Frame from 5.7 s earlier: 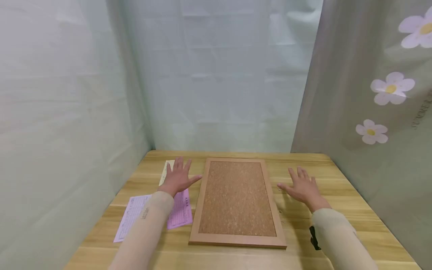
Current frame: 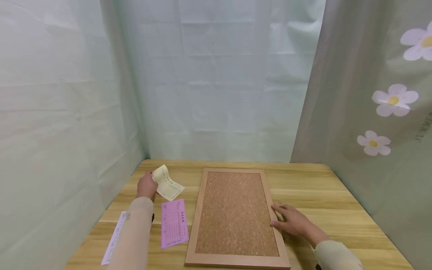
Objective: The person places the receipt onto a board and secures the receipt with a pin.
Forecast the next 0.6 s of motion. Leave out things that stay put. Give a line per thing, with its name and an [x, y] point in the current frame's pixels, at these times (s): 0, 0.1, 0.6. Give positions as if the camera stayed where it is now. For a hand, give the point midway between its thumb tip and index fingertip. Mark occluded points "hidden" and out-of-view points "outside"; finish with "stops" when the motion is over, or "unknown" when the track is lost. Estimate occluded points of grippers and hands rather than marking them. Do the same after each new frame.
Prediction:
pale yellow receipt: [167, 184] [168, 183] [182, 168]
left hand: [144, 179] [144, 175] [168, 165]

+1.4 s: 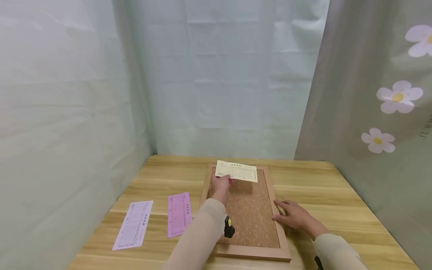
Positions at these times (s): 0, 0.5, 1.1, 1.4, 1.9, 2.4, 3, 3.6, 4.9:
pale yellow receipt: [237, 172] [243, 189] [242, 188] stops
left hand: [218, 174] [215, 180] [227, 197] [227, 197] [217, 193] [217, 194] [214, 188] unknown
right hand: [267, 209] [266, 210] [267, 209] [267, 210] [267, 210] [267, 211] [267, 208] [281, 197] [275, 199]

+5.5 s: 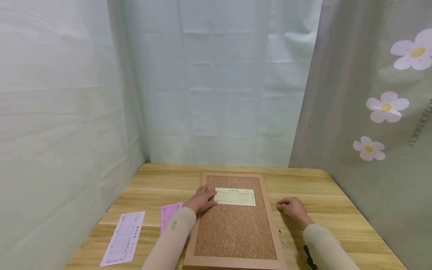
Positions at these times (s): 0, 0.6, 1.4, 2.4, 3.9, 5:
small blue pin: hidden [278, 205] [274, 196] [261, 187] [237, 186] [233, 189]
right hand: [271, 207] [272, 205] [270, 196] [255, 188] [230, 189] [227, 192]

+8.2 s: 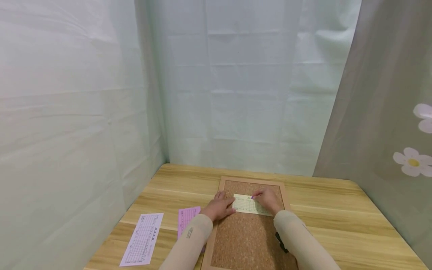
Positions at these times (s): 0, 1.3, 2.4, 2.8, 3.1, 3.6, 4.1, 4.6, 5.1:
left hand: [227, 205] [227, 205] [227, 205] [208, 200] [186, 197] [179, 210] [176, 215] stops
right hand: [246, 198] [246, 199] [256, 198] [277, 202] [284, 213] [283, 223] stops

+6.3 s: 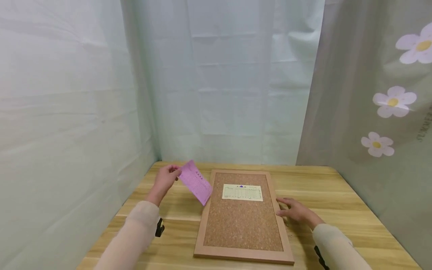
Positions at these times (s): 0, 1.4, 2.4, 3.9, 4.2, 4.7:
pink receipt: [196, 182] [243, 209] stops
left hand: [174, 172] [214, 207] [220, 214] [220, 219] unknown

